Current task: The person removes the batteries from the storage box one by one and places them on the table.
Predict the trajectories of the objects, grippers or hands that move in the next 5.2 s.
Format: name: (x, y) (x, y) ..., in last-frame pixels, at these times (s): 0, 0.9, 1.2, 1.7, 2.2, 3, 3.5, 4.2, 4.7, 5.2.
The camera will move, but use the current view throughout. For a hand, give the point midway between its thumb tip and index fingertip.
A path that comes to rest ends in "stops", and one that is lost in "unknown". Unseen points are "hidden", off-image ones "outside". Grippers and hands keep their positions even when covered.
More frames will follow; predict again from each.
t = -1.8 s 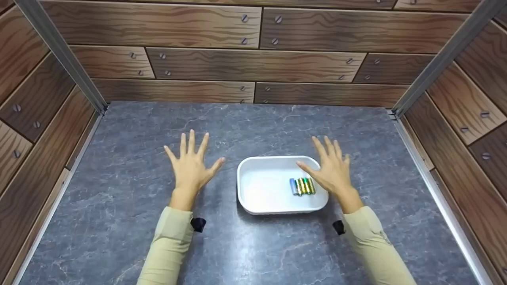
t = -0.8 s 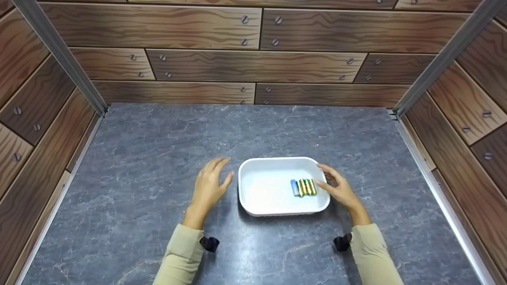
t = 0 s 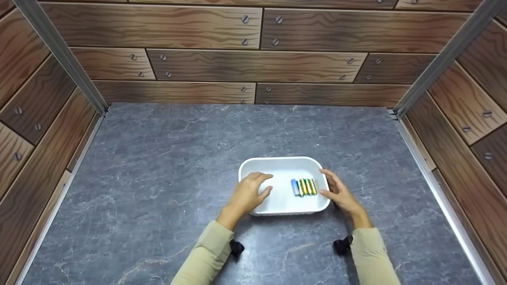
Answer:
blue battery: (295, 188) (295, 188) (295, 188) (298, 186) (296, 186) (287, 182) (276, 177) (253, 174) (238, 179) (233, 184)
left hand: (279, 184) (301, 191) (302, 190) (304, 190) (303, 190) (295, 186) (284, 181) (263, 178) (249, 182) (245, 187)

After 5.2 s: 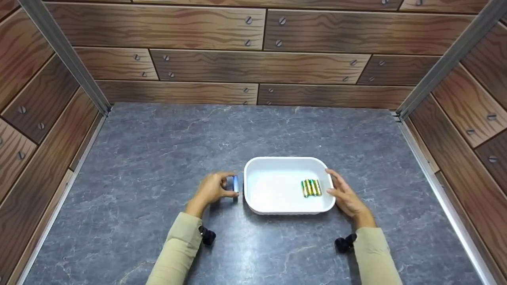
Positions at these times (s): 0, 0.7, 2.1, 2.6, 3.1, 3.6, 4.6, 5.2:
left hand: (247, 188) (242, 190) (264, 178) (288, 185) (303, 189) (311, 191) stops

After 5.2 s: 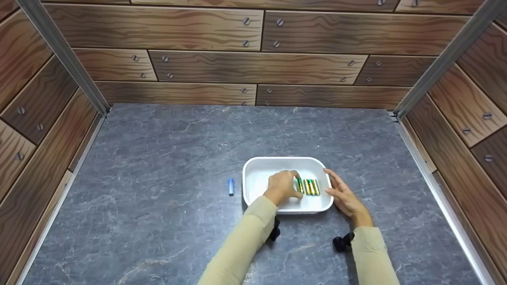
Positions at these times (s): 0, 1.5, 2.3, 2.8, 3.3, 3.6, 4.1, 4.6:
green and gold battery: (300, 185) (275, 176) (249, 179) (237, 181) (226, 186) stops
left hand: (306, 190) (282, 180) (257, 183) (246, 185) (236, 190) stops

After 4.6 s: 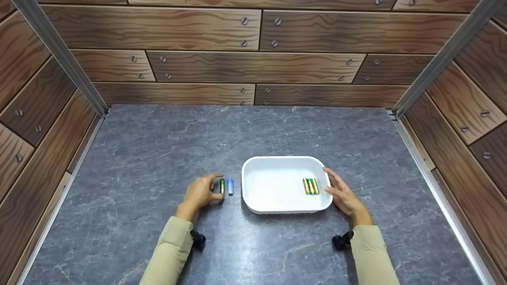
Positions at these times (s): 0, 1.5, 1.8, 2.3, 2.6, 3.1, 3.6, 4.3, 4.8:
left hand: (233, 188) (295, 185) (302, 187) (308, 187) (312, 187) (312, 188) (312, 191) (314, 186) (312, 181)

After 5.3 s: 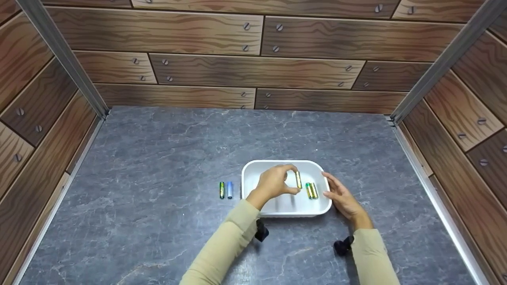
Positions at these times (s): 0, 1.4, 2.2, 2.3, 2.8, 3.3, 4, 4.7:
green and gold battery: (299, 180) (264, 182) (236, 184) (232, 186) (221, 189) (217, 190) stops
left hand: (305, 185) (271, 186) (245, 187) (241, 189) (231, 192) (226, 193) (223, 192) (227, 187)

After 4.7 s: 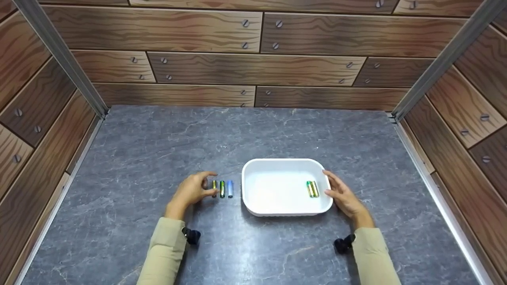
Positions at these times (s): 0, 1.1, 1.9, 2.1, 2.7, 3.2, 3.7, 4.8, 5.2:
green and gold battery: (310, 189) (310, 189) (310, 189) (310, 189) (310, 189) (305, 189) (305, 189) (307, 183) (299, 181)
left hand: (228, 186) (276, 189) (297, 191) (301, 191) (310, 190) (310, 193) (311, 194) (312, 186) (305, 185)

